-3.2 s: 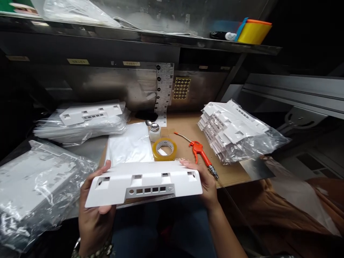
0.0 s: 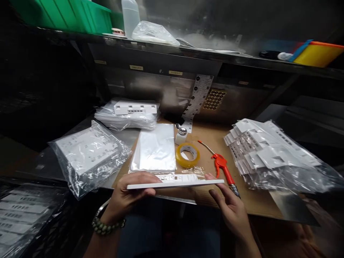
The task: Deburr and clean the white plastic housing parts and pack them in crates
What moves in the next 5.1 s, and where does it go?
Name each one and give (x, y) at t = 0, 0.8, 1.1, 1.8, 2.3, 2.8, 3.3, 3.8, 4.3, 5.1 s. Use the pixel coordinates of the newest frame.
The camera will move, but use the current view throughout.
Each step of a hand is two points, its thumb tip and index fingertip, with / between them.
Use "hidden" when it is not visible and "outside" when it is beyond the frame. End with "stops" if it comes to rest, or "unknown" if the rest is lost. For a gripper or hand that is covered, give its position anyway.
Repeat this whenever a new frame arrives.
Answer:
white plastic router housing: (175, 183) (138, 164) (143, 163) (156, 166) (156, 166) (154, 166) (147, 161) (146, 161) (151, 163) (153, 166)
small white wiping pad: (185, 156) (183, 153) (186, 142) (172, 158) (162, 168) (188, 137) (183, 127) (163, 151) (165, 156) (159, 165)
left hand: (154, 189)/(159, 184) (127, 177)/(127, 171) (134, 179)/(133, 171) (150, 186)/(153, 179) (150, 184)/(154, 177) (146, 182)/(149, 176) (138, 178)/(137, 170) (144, 179)/(144, 170) (146, 183)/(149, 175) (147, 182)/(150, 174)
right hand: (211, 192)/(209, 179) (179, 148)/(184, 153) (186, 146)/(187, 143) (174, 165)/(171, 163) (169, 169)/(165, 166) (190, 138)/(187, 138) (184, 130)/(183, 133) (167, 148)/(166, 151) (166, 160)/(163, 162) (165, 162)/(162, 162)

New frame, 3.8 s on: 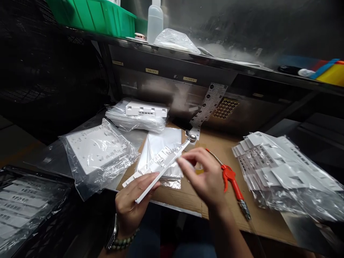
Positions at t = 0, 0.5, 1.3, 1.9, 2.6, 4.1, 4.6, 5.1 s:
white plastic router housing: (159, 167) (164, 169) (165, 173) (185, 175) (176, 167) hidden (155, 177) (167, 195)
small white wiping pad: (178, 158) (184, 165) (176, 174) (241, 169) (169, 204) (226, 187) (228, 180) (243, 164)
left hand: (154, 185)/(158, 177) (156, 190)/(163, 183) (157, 190)/(163, 182) (159, 198)/(159, 172) (164, 168)/(172, 157) unknown
right hand: (183, 156)/(182, 159) (181, 168)/(177, 170) (179, 170)/(175, 170) (238, 159)/(230, 160) (178, 202)/(177, 194) (221, 190)/(219, 185) (220, 181)/(218, 178) (228, 165)/(226, 160)

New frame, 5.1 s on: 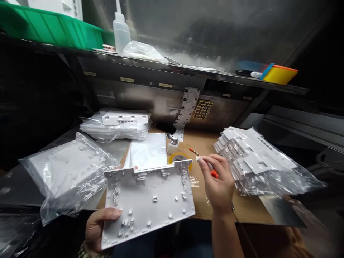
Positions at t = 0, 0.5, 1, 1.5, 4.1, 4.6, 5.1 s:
white plastic router housing: (149, 203) (156, 207) (148, 219) (140, 223) outside outside (108, 243)
small white wiping pad: (198, 158) (169, 169) (148, 177) (147, 175) (179, 163) stops
left hand: (117, 214)/(115, 201) (149, 219)/(143, 177) (151, 235)/(148, 177) (143, 238)/(134, 180) outside unknown
right hand: (200, 161)/(199, 157) (173, 176)/(169, 172) (155, 184)/(147, 181) (145, 186)/(140, 182) unknown

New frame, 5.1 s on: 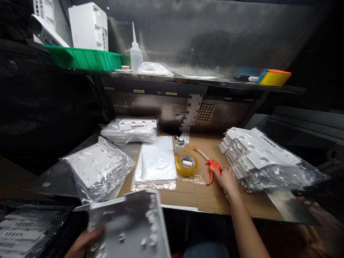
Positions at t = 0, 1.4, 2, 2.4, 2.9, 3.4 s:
white plastic router housing: (128, 229) (214, 194) (215, 196) (193, 216) (152, 208) (151, 223)
left hand: (110, 221)/(112, 214) (153, 177)/(154, 171) (149, 168)/(151, 170) (156, 164)/(153, 161) (164, 176)/(159, 174) (171, 182)/(169, 178)
right hand: (213, 163)/(218, 165) (238, 201)/(230, 197) (238, 204)/(232, 199) (221, 201)/(213, 198) (182, 185)/(171, 185) (182, 195)/(171, 196)

